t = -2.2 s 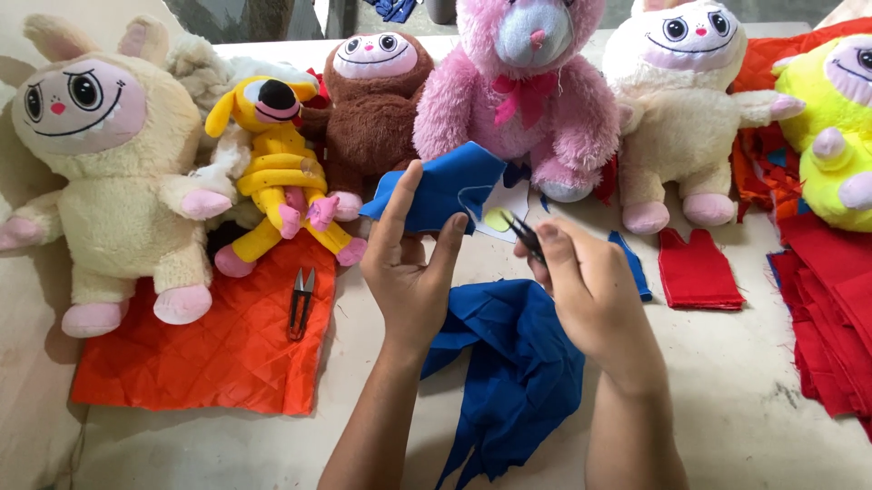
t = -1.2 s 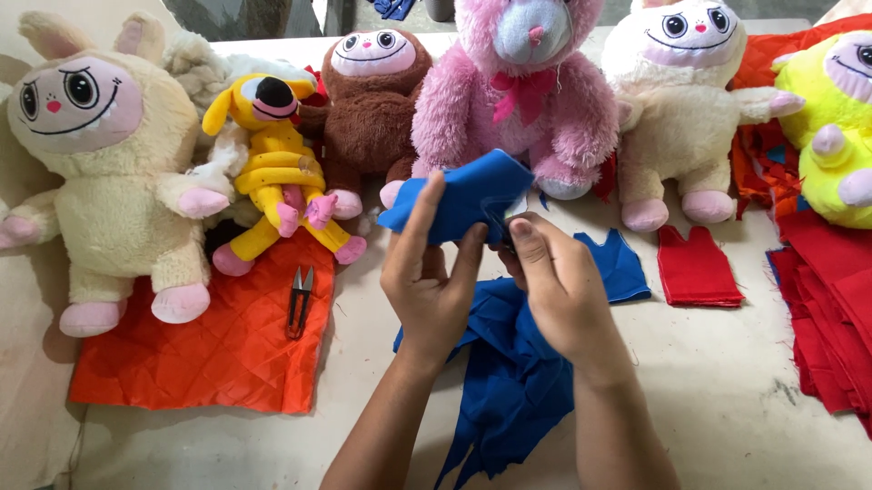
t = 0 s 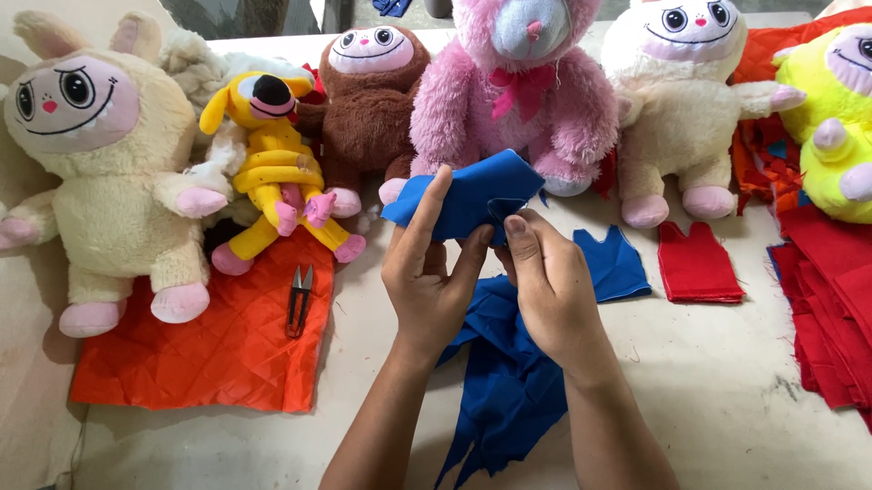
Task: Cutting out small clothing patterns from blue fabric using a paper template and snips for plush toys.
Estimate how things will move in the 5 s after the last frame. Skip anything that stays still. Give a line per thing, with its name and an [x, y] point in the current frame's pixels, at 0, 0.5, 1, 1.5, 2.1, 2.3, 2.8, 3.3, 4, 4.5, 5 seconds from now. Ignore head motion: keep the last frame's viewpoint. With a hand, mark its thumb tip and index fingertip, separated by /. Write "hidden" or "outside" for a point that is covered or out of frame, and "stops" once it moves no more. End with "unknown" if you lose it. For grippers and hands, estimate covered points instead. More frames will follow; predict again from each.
small blue fabric garment piece: [467, 196] [464, 195] [458, 192] [467, 195] [463, 192] [468, 193] [469, 196] [469, 228] [520, 183] [491, 207] [458, 197]
thread snips with red and black handle: [500, 233] [496, 233] [499, 237] [499, 235] [496, 230] [498, 232] [497, 231] [576, 205] [579, 203] [567, 201] [514, 235]
left hand: [487, 231]/[436, 173] [484, 233]/[431, 177] [479, 231]/[420, 175] [491, 233]/[434, 172] [487, 229]/[425, 176] [490, 231]/[432, 176] [489, 230]/[427, 175] [451, 225]/[445, 178] [520, 245]/[505, 184] [493, 224]/[502, 187] [459, 230]/[447, 186]
right hand: [512, 217]/[480, 249] [511, 218]/[480, 257] [513, 213]/[479, 259] [511, 211]/[476, 250] [511, 211]/[481, 257] [518, 214]/[486, 257] [511, 209]/[475, 248] [578, 205]/[533, 223] [516, 201]/[529, 199] [517, 214]/[524, 202] [530, 213]/[508, 263]

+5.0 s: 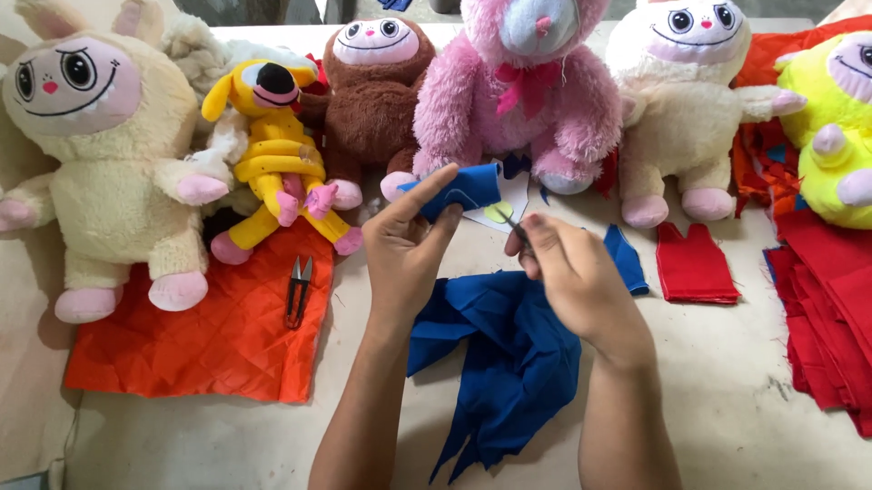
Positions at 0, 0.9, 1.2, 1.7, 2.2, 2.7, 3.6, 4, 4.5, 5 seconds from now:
small blue fabric garment piece: [463, 191] [479, 200] [481, 203] [478, 201] [482, 203] [488, 207] [486, 227] [490, 229] stops
thread snips with red and black handle: [518, 230] [501, 220] [500, 229] [497, 222] [496, 226] hidden hidden hidden hidden hidden
left hand: [463, 224]/[452, 180] [484, 225]/[469, 172] [491, 231]/[478, 175] [483, 227]/[470, 172] [488, 230]/[475, 173] [495, 234]/[488, 177] [478, 259]/[485, 202] [486, 262]/[493, 204] [487, 261]/[493, 199] [479, 268]/[488, 212]
right hand: [535, 209]/[511, 258] [518, 207]/[511, 267] [515, 203]/[510, 270] [511, 206]/[502, 272] [514, 204]/[491, 253] [511, 205]/[496, 262] [510, 228]/[512, 283] [510, 225]/[509, 284] [509, 222]/[506, 279] [506, 229]/[508, 285]

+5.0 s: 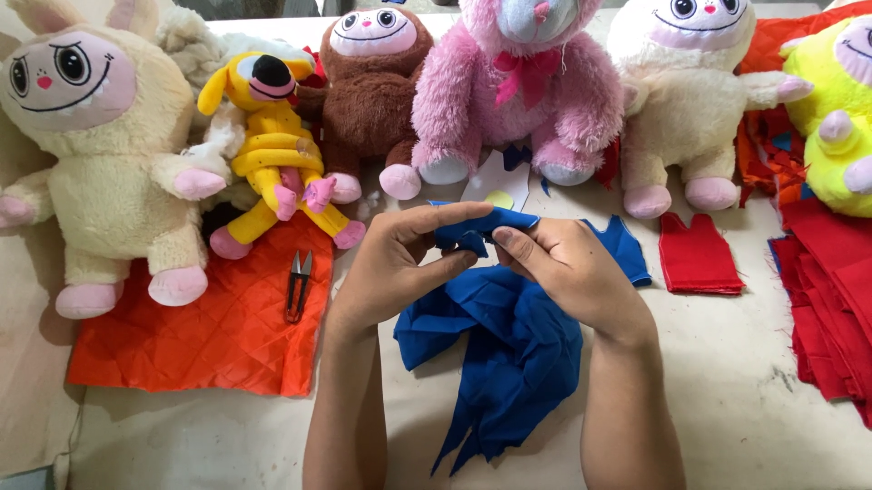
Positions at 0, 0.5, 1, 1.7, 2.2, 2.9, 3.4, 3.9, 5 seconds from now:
small blue fabric garment piece: [488, 225] [493, 234] [501, 232] [495, 166] [498, 167] [495, 283] [511, 250] [509, 261] [607, 254]
thread snips with red and black handle: hidden hidden [496, 259] [531, 207] [543, 223] [552, 203] [559, 218] [558, 229] [639, 234]
tiny blue fabric offcut: hidden hidden hidden [499, 245] [503, 239] [522, 209] [536, 187] stops
left hand: [477, 260]/[485, 203] [482, 276]/[501, 221] [484, 279]/[504, 212] [497, 252]/[480, 152] [505, 245]/[483, 153] [502, 291]/[503, 247] [488, 247]/[481, 178] [477, 211]/[468, 169] [469, 205]/[469, 175]
right hand: [504, 220]/[507, 277] [500, 238]/[510, 287] [506, 241]/[526, 292] [536, 207]/[522, 244] [513, 242]/[508, 233] [521, 229]/[502, 202] [514, 240]/[513, 231] [523, 252]/[514, 246] [623, 240]/[630, 235]

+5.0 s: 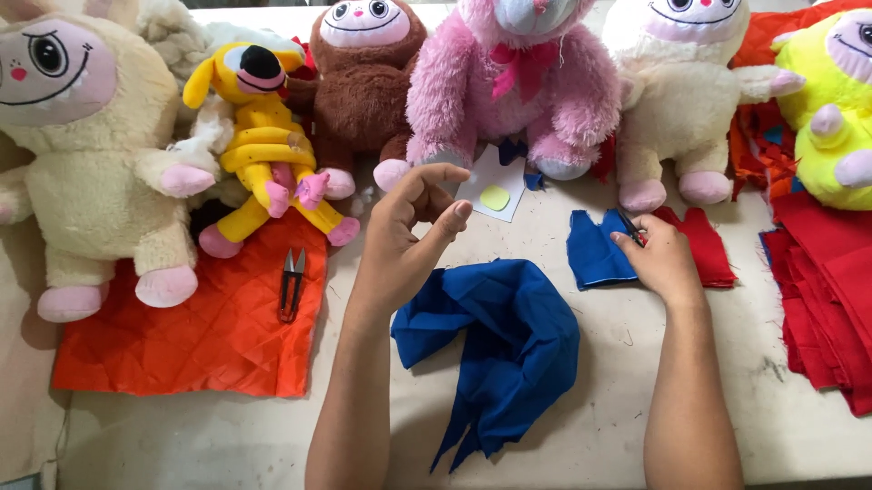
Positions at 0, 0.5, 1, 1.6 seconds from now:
left hand: [468, 203]/[467, 172] [480, 215]/[479, 175] [488, 224]/[487, 178] [500, 247]/[505, 206]
right hand: [617, 235]/[624, 230] [613, 238]/[626, 225] [621, 240]/[642, 232] [578, 288]/[600, 261]

